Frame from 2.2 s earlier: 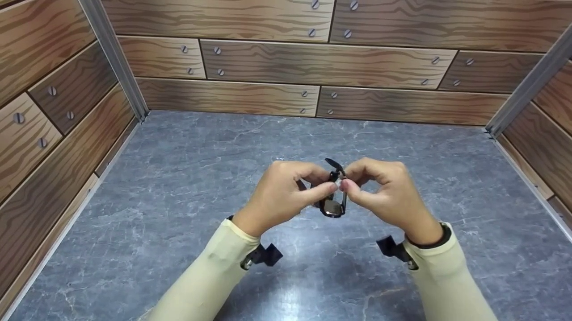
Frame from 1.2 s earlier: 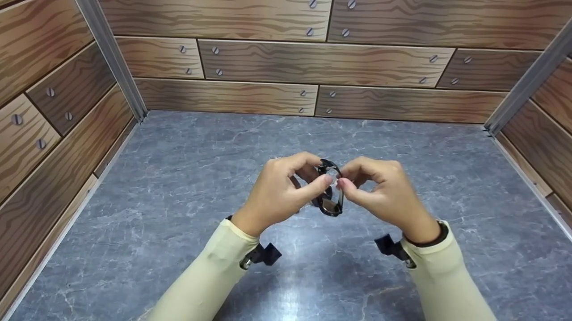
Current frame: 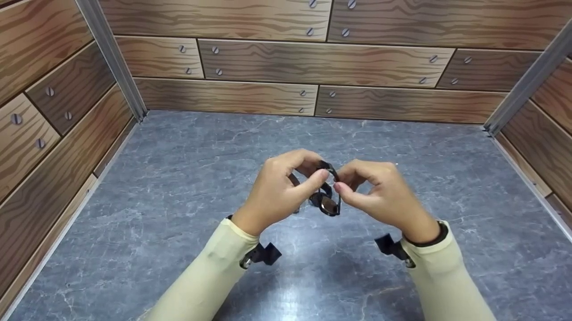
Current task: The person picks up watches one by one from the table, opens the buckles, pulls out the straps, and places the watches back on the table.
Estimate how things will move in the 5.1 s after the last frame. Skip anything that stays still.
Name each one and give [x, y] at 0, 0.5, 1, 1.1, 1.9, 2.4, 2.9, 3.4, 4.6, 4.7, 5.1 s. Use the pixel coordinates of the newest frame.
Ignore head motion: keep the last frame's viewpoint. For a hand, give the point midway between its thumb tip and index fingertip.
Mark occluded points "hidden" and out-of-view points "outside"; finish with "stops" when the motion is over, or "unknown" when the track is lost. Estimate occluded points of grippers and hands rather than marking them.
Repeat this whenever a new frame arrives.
black digital watch with thin strap: [330, 194] [327, 187] [324, 179] [324, 179] [319, 178] [299, 185] [277, 191] [266, 197] stops
left hand: [333, 173] [326, 167] [326, 167] [326, 166] [323, 167] [309, 172] [283, 173] [271, 182] [275, 152] [281, 150] [289, 152]
right hand: [342, 189] [345, 181] [345, 174] [346, 173] [337, 177] [316, 180] [297, 178] [284, 182] [348, 176] [359, 173] [371, 167]

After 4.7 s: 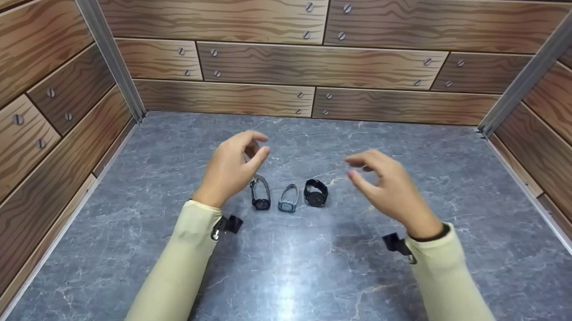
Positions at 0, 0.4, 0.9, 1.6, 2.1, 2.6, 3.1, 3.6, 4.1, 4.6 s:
light blue digital watch: [288, 200] [288, 200] [288, 200] [288, 200] [288, 200] [291, 197] [293, 197] [293, 185] [292, 156] [304, 148]
left hand: [277, 150] [285, 152] [288, 165] [297, 188] [292, 199] [293, 206] [295, 206] [294, 196] [292, 174] [301, 171]
right hand: [353, 172] [365, 167] [363, 171] [353, 187] [346, 196] [347, 197] [348, 197] [348, 194] [349, 184] [350, 171]

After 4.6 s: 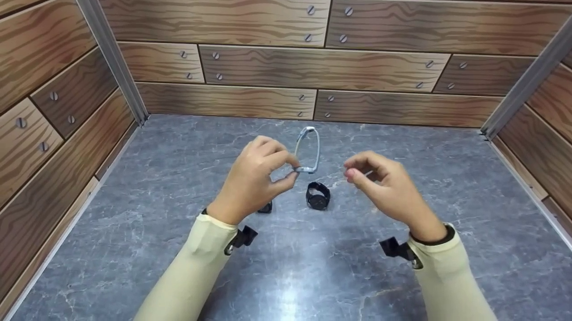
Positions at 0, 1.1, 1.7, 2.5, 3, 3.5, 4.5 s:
light blue digital watch: [307, 152] [328, 178] [319, 187] [320, 180] [315, 188] [316, 181] [314, 179]
left hand: [304, 174] [321, 188] [321, 189] [316, 192] [319, 187] [324, 187] [326, 184]
right hand: [352, 175] [346, 176] [335, 182] [338, 175] [330, 186] [329, 190] [329, 183]

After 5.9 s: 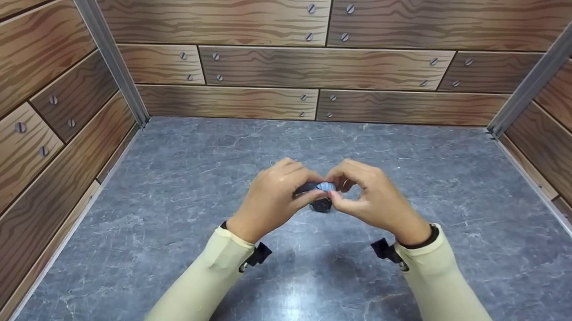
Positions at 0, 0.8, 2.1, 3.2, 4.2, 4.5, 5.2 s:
light blue digital watch: [320, 188] [319, 188] [323, 188] [325, 177] [323, 187] stops
left hand: [331, 192] [329, 191] [326, 190] [319, 181] [327, 193] stops
right hand: [335, 193] [334, 192] [335, 192] [343, 181] [333, 191] [339, 184] [339, 182]

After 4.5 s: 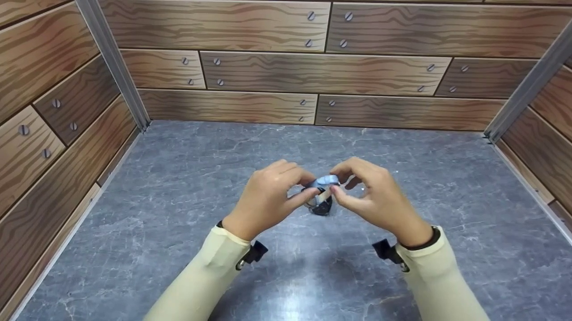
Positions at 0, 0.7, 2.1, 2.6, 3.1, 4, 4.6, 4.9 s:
light blue digital watch: [322, 189] [321, 193] [318, 195] [319, 199] stops
left hand: [324, 192] [323, 195] [329, 197] [332, 202] [329, 206] [328, 195] [329, 198] [330, 200]
right hand: [338, 187] [338, 185] [332, 196] [337, 201] [338, 205] [333, 195] [335, 198] [334, 200]

